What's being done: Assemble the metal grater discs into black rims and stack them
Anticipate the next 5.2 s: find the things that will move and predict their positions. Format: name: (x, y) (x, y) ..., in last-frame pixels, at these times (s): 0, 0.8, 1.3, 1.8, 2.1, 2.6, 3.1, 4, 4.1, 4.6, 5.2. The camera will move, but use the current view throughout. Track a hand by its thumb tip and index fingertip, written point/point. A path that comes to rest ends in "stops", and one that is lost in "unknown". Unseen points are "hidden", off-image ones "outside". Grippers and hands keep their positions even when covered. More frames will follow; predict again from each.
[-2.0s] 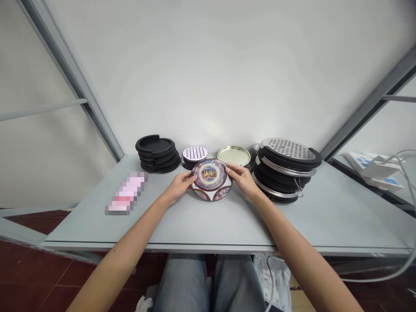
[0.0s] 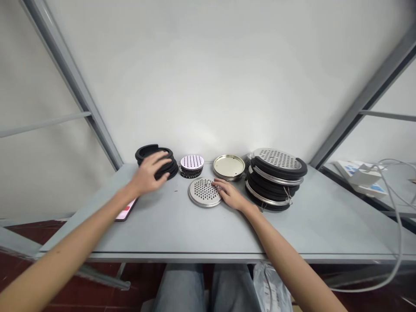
perforated silver metal disc with printed underside: (205, 192) (205, 191) (207, 191) (214, 191) (215, 191) (213, 194) (221, 189) (215, 190) (215, 191) (212, 196) (209, 199)
black round rim: (154, 153) (154, 153) (134, 149) (176, 181) (181, 195) (180, 192) (178, 194) (192, 189) (194, 189) (198, 196) (199, 199)
left hand: (168, 175)/(173, 162) (142, 163)/(146, 159) (124, 162)/(127, 155) (167, 196)/(175, 193) (172, 213)/(180, 207) (188, 195)/(191, 187) (185, 194)/(188, 188) (195, 183)/(198, 178) (194, 182)/(196, 175) (196, 192)/(197, 179) (197, 199)/(201, 186)
right hand: (217, 189)/(211, 184) (217, 188)/(211, 184) (220, 189)/(211, 183) (220, 187)/(216, 185) (218, 188)/(216, 182) (218, 188)/(221, 178) (225, 176)/(231, 165) (222, 177)/(222, 173) (223, 178)/(222, 173) (219, 186)/(216, 176) (216, 186)/(214, 182)

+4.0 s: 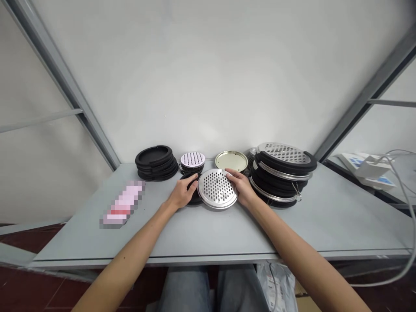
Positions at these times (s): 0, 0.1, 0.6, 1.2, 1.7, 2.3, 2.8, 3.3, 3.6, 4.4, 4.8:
perforated silver metal disc with printed underside: (218, 188) (218, 189) (216, 195) (212, 198) (207, 194) (204, 193) stops
black round rim: (194, 188) (196, 188) (201, 195) (202, 198) (200, 195) (203, 195) stops
left hand: (198, 181)/(200, 176) (196, 181)/(198, 173) (199, 191)/(199, 177) (200, 198)/(203, 185) (197, 208)/(198, 180) (200, 211)/(198, 177) (192, 210)/(193, 180) (194, 209)/(192, 180) (191, 208)/(191, 178) (192, 212)/(191, 176) (192, 211)/(191, 176)
right hand: (225, 175)/(225, 170) (226, 175)/(225, 170) (222, 184)/(219, 174) (219, 184)/(216, 179) (215, 213)/(210, 184) (209, 212)/(207, 182) (214, 211)/(212, 178) stops

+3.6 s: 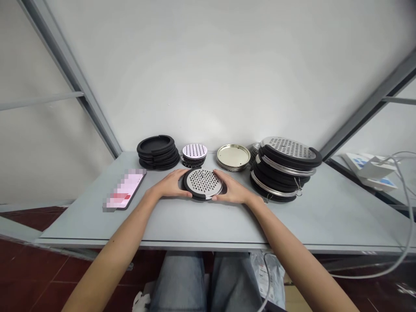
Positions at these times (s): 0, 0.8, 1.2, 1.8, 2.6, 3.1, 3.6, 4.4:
perforated silver metal disc with printed underside: (205, 183) (205, 183) (204, 182) (204, 182) (203, 176) (203, 177) (208, 170) (281, 133)
black round rim: (203, 185) (204, 185) (203, 184) (203, 184) (201, 180) (202, 181) (206, 175) (278, 136)
left hand: (191, 198)/(192, 169) (192, 202)/(192, 168) (192, 201)/(193, 168) (197, 205)/(198, 169) (199, 189)/(199, 172) (200, 190)/(199, 172) (191, 174)/(196, 170) (183, 166)/(195, 174)
right hand: (212, 201)/(213, 170) (212, 200)/(212, 170) (213, 199)/(212, 170) (213, 198)/(212, 170) (213, 188)/(212, 170) (212, 190)/(209, 175) (221, 176)/(216, 166) (290, 155)/(303, 132)

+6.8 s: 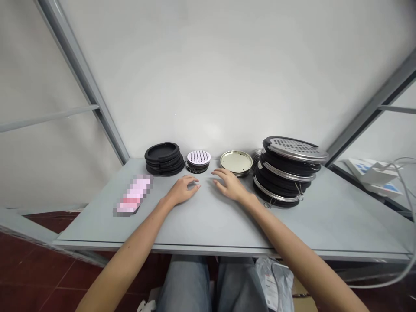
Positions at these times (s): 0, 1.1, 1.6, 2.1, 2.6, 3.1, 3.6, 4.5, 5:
shiny gold round tray: (236, 161) (237, 161) (232, 164) (215, 168) (212, 183) (211, 188) (212, 180) stops
left hand: (200, 186)/(201, 183) (198, 184)/(199, 184) (198, 184)/(199, 184) (195, 179)/(197, 175) (195, 178)/(197, 178) (197, 187)/(196, 182) (196, 180)/(198, 172) (197, 179)/(198, 169) (197, 179)/(198, 169)
right hand: (215, 182)/(211, 175) (232, 171)/(228, 168) (230, 170)/(224, 167) (225, 177)/(216, 173) (213, 194)/(206, 189) (222, 182)/(220, 175) (227, 173)/(225, 167) stops

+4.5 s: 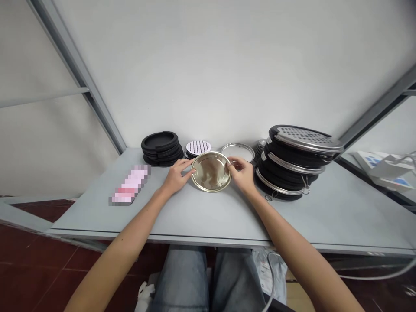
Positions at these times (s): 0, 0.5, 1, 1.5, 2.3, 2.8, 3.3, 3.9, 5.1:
shiny gold round tray: (211, 172) (213, 172) (213, 180) (213, 181) (213, 181) (215, 180) (213, 182) stops
pale pink perforated disc: (198, 146) (198, 146) (198, 146) (198, 146) (201, 146) (212, 143) (213, 169) (212, 166) (210, 179)
left hand: (196, 171)/(197, 160) (195, 170)/(197, 159) (198, 178)/(200, 172) (195, 166)/(197, 160) (199, 151)/(201, 152) (204, 145)/(206, 143) (200, 170)/(203, 169) (197, 170)/(201, 167) (199, 198)/(203, 167)
right hand: (228, 164)/(226, 160) (229, 164)/(226, 160) (226, 169)/(222, 163) (221, 172)/(217, 170) (220, 172)/(217, 171) (227, 163)/(221, 164) (223, 162)/(220, 164) (222, 164)/(219, 162) (220, 170)/(220, 169)

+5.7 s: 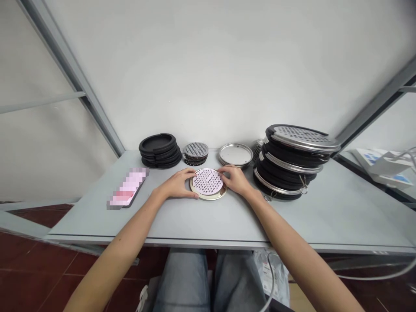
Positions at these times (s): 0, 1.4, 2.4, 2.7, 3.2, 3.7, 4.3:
pale pink perforated disc: (208, 181) (209, 182) (211, 183) (211, 185) (210, 186) (213, 188) (214, 188)
left hand: (197, 199)/(199, 175) (199, 199)/(200, 177) (201, 198)/(201, 172) (203, 202)/(205, 173) (205, 204)/(205, 173) (206, 203)/(205, 177) (209, 196)/(207, 175)

